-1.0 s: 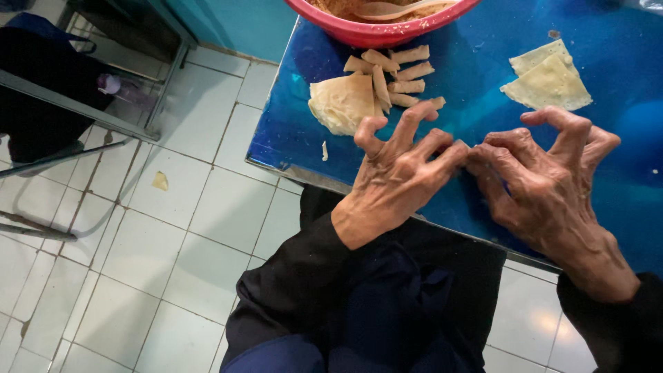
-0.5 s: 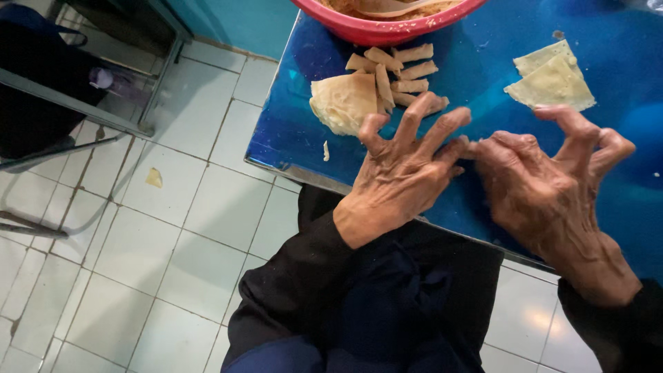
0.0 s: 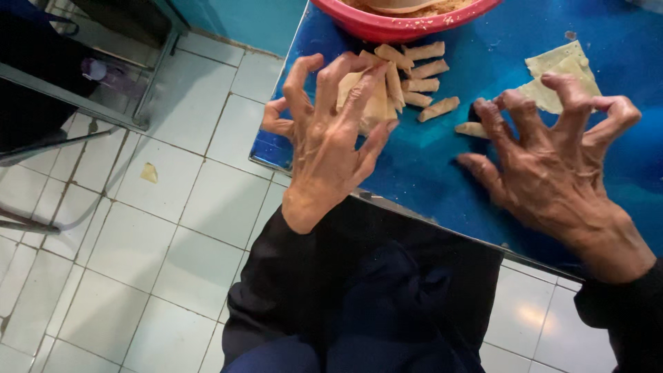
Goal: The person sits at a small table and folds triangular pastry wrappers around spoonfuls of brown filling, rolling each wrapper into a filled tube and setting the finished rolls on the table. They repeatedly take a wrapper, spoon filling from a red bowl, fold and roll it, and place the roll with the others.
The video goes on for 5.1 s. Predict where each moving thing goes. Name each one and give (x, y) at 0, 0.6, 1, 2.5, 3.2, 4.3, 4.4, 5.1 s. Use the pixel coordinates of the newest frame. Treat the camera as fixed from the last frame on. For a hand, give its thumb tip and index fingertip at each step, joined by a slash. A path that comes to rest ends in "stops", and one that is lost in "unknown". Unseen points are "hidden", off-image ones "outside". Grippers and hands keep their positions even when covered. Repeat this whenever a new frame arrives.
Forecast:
filled pastry roll: (474, 130) (446, 61) stops
triangular pastry wrapper: (554, 91) (554, 91) (553, 78) (654, 93) (515, 172) (457, 122) (454, 124) (472, 165)
translucent white plastic spoon: (402, 7) (402, 7) (402, 7) (402, 7) (402, 7) outside outside (544, 56)
left hand: (394, 125)/(382, 77) (385, 130)/(380, 70) (397, 133)/(394, 71) (502, 158)/(554, 78) (469, 190)/(471, 174) (431, 151)/(433, 123) (430, 151)/(433, 123) (435, 179)/(441, 150)
right hand: (471, 166)/(487, 117) (467, 85)/(476, 62) (559, 120)/(578, 103) (658, 79)/(661, 85) (575, 128)/(585, 120) outside outside (616, 25)/(593, 39)

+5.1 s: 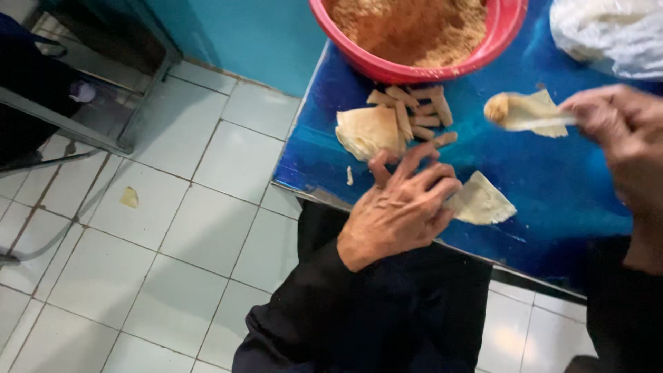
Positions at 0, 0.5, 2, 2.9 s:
triangular pastry wrapper: (481, 202) (500, 217) (507, 224) (500, 220)
translucent white plastic spoon: (530, 119) (527, 209) (523, 223) (435, 71)
left hand: (447, 212)/(452, 189) (464, 228)/(467, 203) (473, 236)/(478, 210) (465, 229)/(468, 204)
right hand: (581, 102)/(564, 109) (560, 212)/(560, 206) (562, 237)/(558, 229) (485, 87)/(487, 85)

